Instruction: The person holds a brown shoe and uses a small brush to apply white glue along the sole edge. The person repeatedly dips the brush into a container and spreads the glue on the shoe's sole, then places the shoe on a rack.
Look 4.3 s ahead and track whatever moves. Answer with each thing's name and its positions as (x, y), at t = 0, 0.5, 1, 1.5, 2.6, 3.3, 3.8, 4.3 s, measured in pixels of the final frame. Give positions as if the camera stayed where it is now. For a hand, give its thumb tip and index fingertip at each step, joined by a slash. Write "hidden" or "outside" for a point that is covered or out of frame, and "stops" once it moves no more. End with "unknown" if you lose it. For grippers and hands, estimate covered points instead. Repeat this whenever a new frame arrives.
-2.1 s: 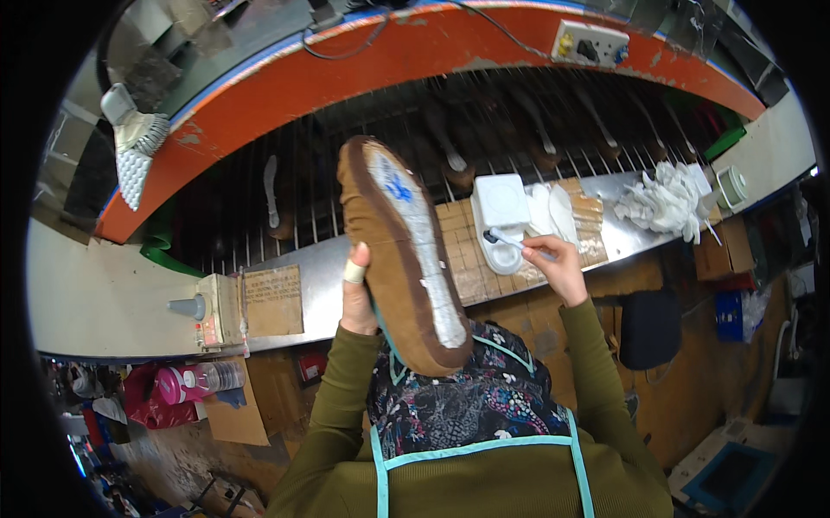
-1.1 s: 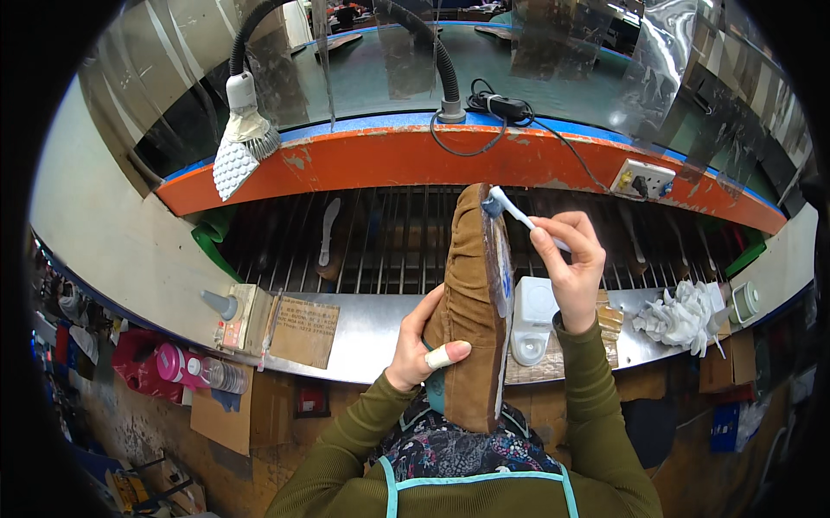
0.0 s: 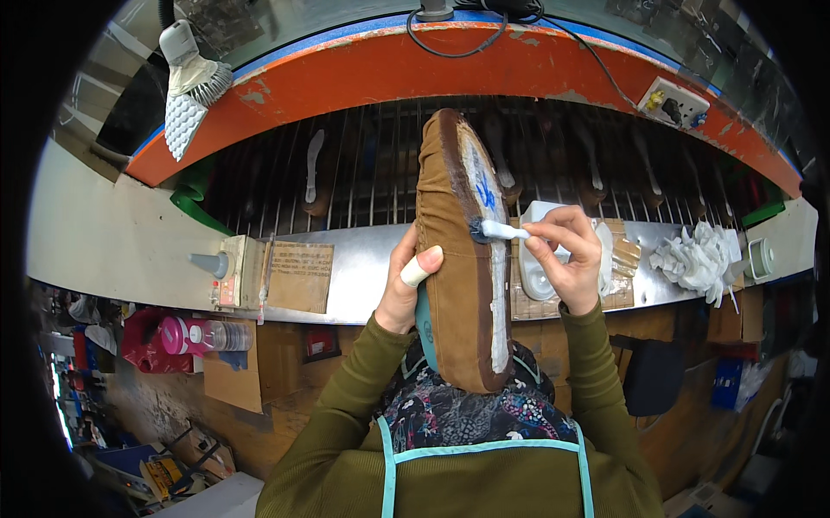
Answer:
brown shoe with blue mark on sole: (464, 253) (457, 255) (433, 252) (437, 240) (459, 253) (478, 305) (498, 326) (433, 265)
small white glue brush: (508, 232) (498, 206) (478, 262) (485, 254) (515, 296) (484, 283) (465, 296) (546, 196)
left hand: (437, 250)/(449, 212) (413, 239)/(449, 216) (394, 256)/(400, 217) (407, 251)/(405, 207) (421, 213)/(452, 217) (488, 339)/(502, 299) (499, 338)/(523, 327) (428, 245)/(442, 220)
right hand: (524, 241)/(529, 225) (518, 222)/(516, 208) (498, 277)/(496, 264) (506, 263)/(503, 250) (529, 300)/(528, 287) (493, 277)/(480, 265) (477, 281)/(461, 272) (526, 233)/(530, 239)

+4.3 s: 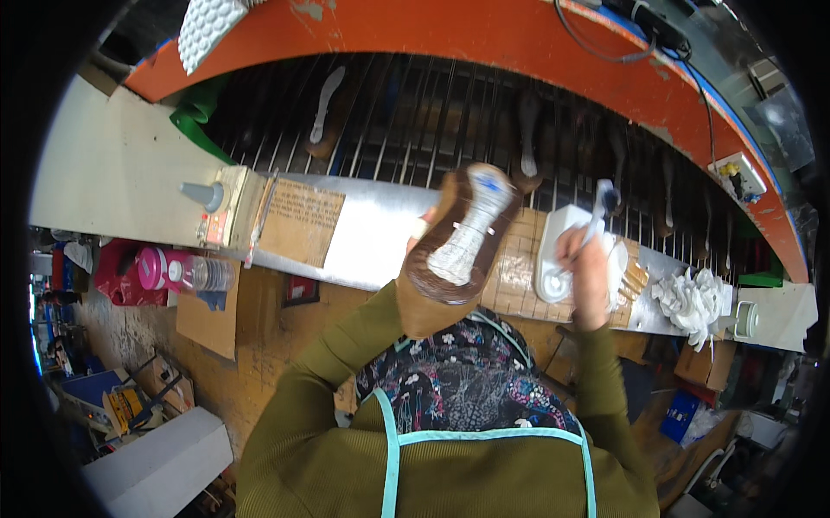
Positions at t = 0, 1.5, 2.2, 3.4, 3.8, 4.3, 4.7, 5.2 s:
brown shoe with blue mark on sole: (458, 246) (428, 102) stops
brown shoe with white sole: (528, 140) (531, 143) (477, 300) (558, 301) (585, 300) (573, 310) (574, 325) (564, 303)
small white glue brush: (598, 214) hidden (582, 297) (582, 293) (603, 297) (625, 204) (623, 199) (590, 263)
left hand: (479, 237)/(490, 207) (403, 240)/(403, 222) (432, 329)/(471, 286) (519, 268)/(510, 237) (537, 256)/(547, 238) (523, 283)/(532, 264) (526, 289)/(532, 294) (516, 273)/(524, 268)
right hand: (570, 245)/(568, 249) (515, 171)/(550, 152) (575, 314)/(572, 312) (588, 309)/(591, 304) (610, 316)/(622, 303) (635, 233)/(646, 219) (638, 222)/(651, 209) (606, 276)/(613, 261)

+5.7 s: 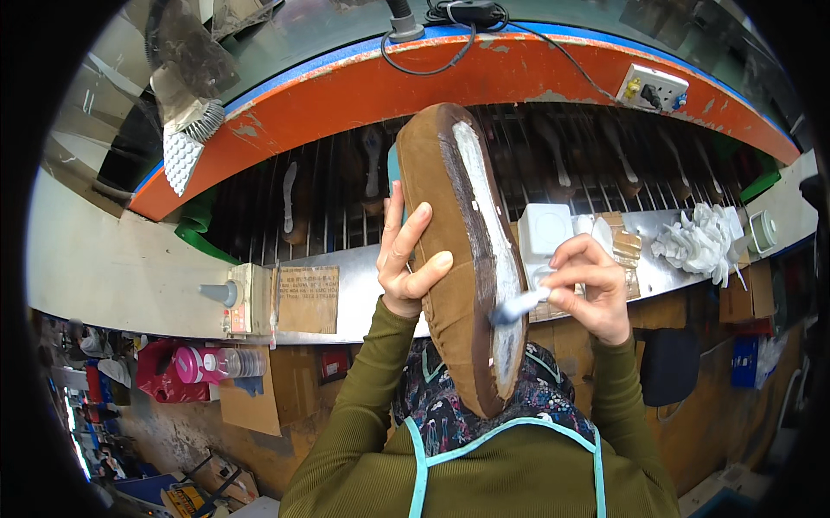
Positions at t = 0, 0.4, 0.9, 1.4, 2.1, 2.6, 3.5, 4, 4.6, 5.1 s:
brown shoe with white sole: (460, 259) (454, 253) (453, 256) (451, 258) (454, 269) (455, 259) (495, 264) (510, 267) (494, 284) (393, 288)
small white glue brush: (525, 303) (533, 317) (519, 273) (522, 308) (508, 283) (525, 297) (539, 278) (520, 247) (575, 269) (560, 286)
left hand: (456, 257)/(449, 250) (451, 253)/(450, 245) (457, 261)/(457, 256) (448, 252)/(443, 235) (450, 261)/(438, 232) (446, 254)/(434, 221) (492, 289)/(473, 228) (527, 341)/(525, 272) (504, 355)/(516, 305) (351, 267)/(421, 224)
right hand: (544, 287)/(544, 271) (546, 329)/(544, 317) (540, 286)/(541, 273) (540, 312)/(537, 299) (529, 295)/(529, 284) (543, 306)/(543, 293) (552, 286)/(552, 270) (530, 256)/(530, 239) (580, 281)/(577, 277) (570, 292)/(572, 292)

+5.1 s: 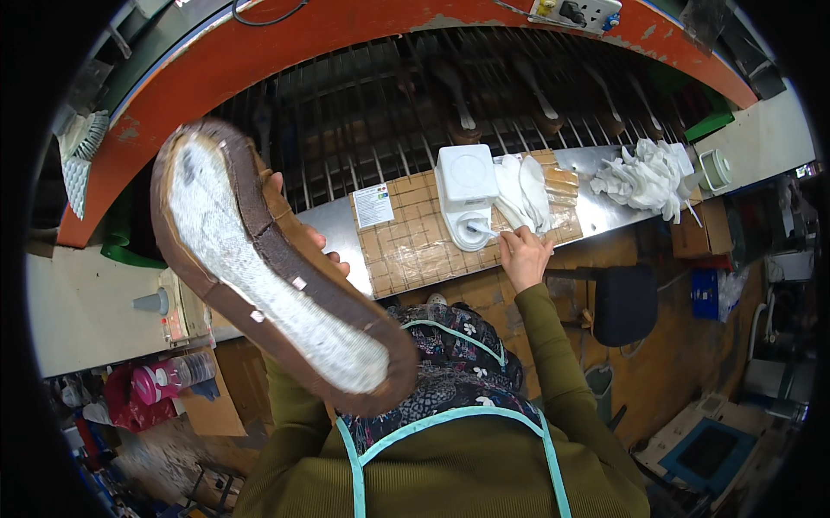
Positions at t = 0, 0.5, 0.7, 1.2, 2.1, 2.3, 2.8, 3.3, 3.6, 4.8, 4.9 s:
brown shoe with white sole: (275, 269) (332, 263) (365, 241) (379, 215) (368, 203) (370, 205) (370, 217) (375, 249) (376, 247) (358, 212) (359, 213)
small white glue brush: (490, 233) (497, 246) (470, 209) (411, 192) (394, 131) (407, 151) (426, 200) (428, 256) (411, 226) (436, 259) (441, 259)
left hand: (226, 256)/(296, 191) (267, 262)/(330, 226) (312, 252)/(347, 212) (368, 275)/(361, 184) (350, 248)/(350, 166) (346, 232)/(354, 161) (325, 209)/(365, 168) (325, 225)/(368, 206) (338, 233)/(360, 203) (316, 179)/(344, 173) (316, 174)/(346, 169)
right hand: (502, 238)/(505, 238) (502, 246)/(501, 254) (490, 225)/(492, 216) (442, 211)/(443, 190) (423, 140)/(423, 117) (434, 156)/(435, 134) (441, 180)/(438, 160) (449, 268)/(445, 255) (437, 239)/(437, 224) (462, 262)/(459, 248) (464, 262)/(463, 247)

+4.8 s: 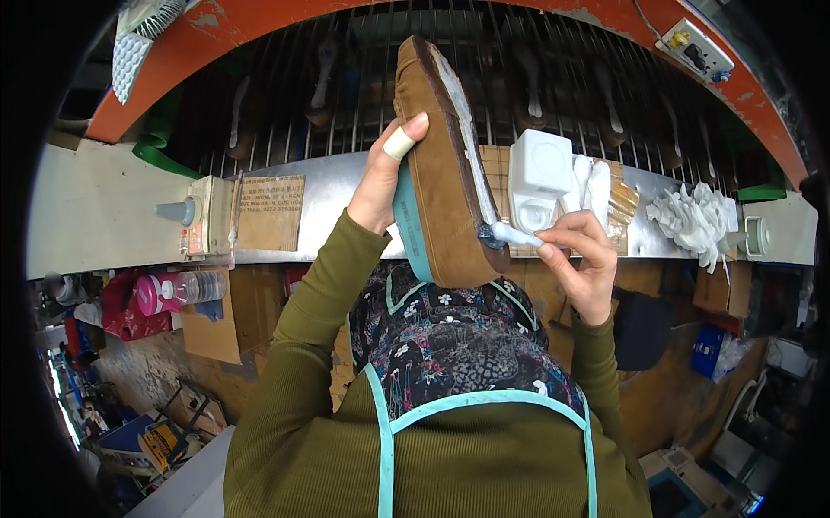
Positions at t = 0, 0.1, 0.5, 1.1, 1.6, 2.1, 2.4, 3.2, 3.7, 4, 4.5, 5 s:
brown shoe with white sole: (447, 166) (449, 167) (463, 183) (464, 198) (460, 234) (494, 265) (494, 277) (411, 216) (407, 168) (449, 174) (464, 177) (431, 168)
small white glue brush: (515, 236) (520, 237) (525, 231) (526, 240) (518, 233) (469, 231) (472, 242) (566, 235) (551, 231) (560, 182) (493, 195) (465, 274)
left hand: (419, 119)/(439, 122) (421, 114)/(443, 119) (434, 110)/(467, 127) (439, 120)/(483, 144) (510, 248)/(528, 202) (519, 325)/(544, 306) (526, 327)/(548, 315) (415, 190)/(464, 183) (353, 147)/(406, 128) (399, 148)/(452, 137) (414, 141)/(469, 126) (376, 137)/(438, 126)
right hand: (539, 246)/(540, 232) (541, 247)/(544, 233) (552, 238)/(554, 222) (558, 237)/(559, 218) (541, 226)/(542, 206) (497, 212)/(484, 195) (501, 217)/(489, 197) (582, 242)/(582, 241) (559, 236)/(560, 240) (570, 201)/(571, 193) (523, 200)/(529, 183) (498, 277)/(500, 263)

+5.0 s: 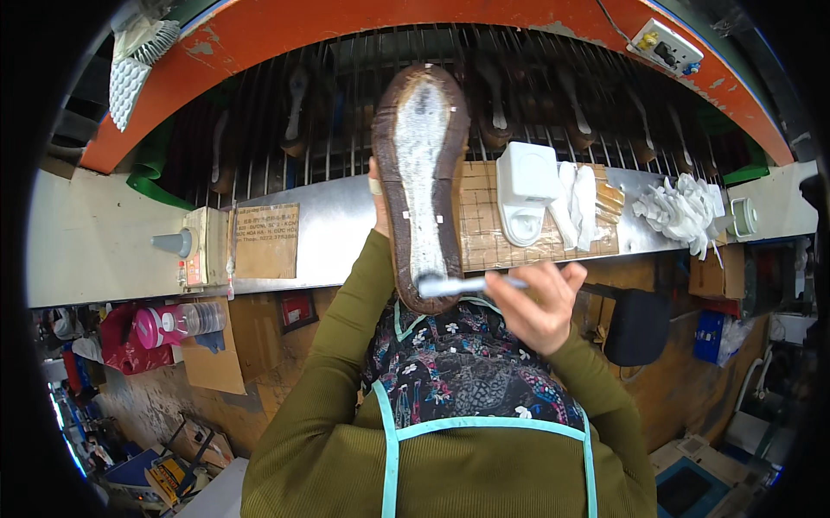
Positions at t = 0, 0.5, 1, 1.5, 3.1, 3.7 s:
brown shoe with white sole: (420, 188) (352, 219) (334, 229) (349, 218) (382, 207) (456, 183)
small white glue brush: (464, 285) (544, 231) (561, 243) stops
thin white sole liner sheet: hidden hidden (574, 205) (565, 195) (611, 260) (519, 305)
left hand: (365, 162)/(422, 147) (334, 216)/(361, 200) (311, 223)/(353, 204) (332, 211)/(371, 198) (336, 196)/(378, 179) (388, 151)/(454, 127)
right hand: (495, 285)/(495, 271) (542, 243)/(543, 239) (577, 182)/(586, 182) (571, 181)/(577, 174) (625, 255)/(626, 248) (532, 323)/(536, 300)

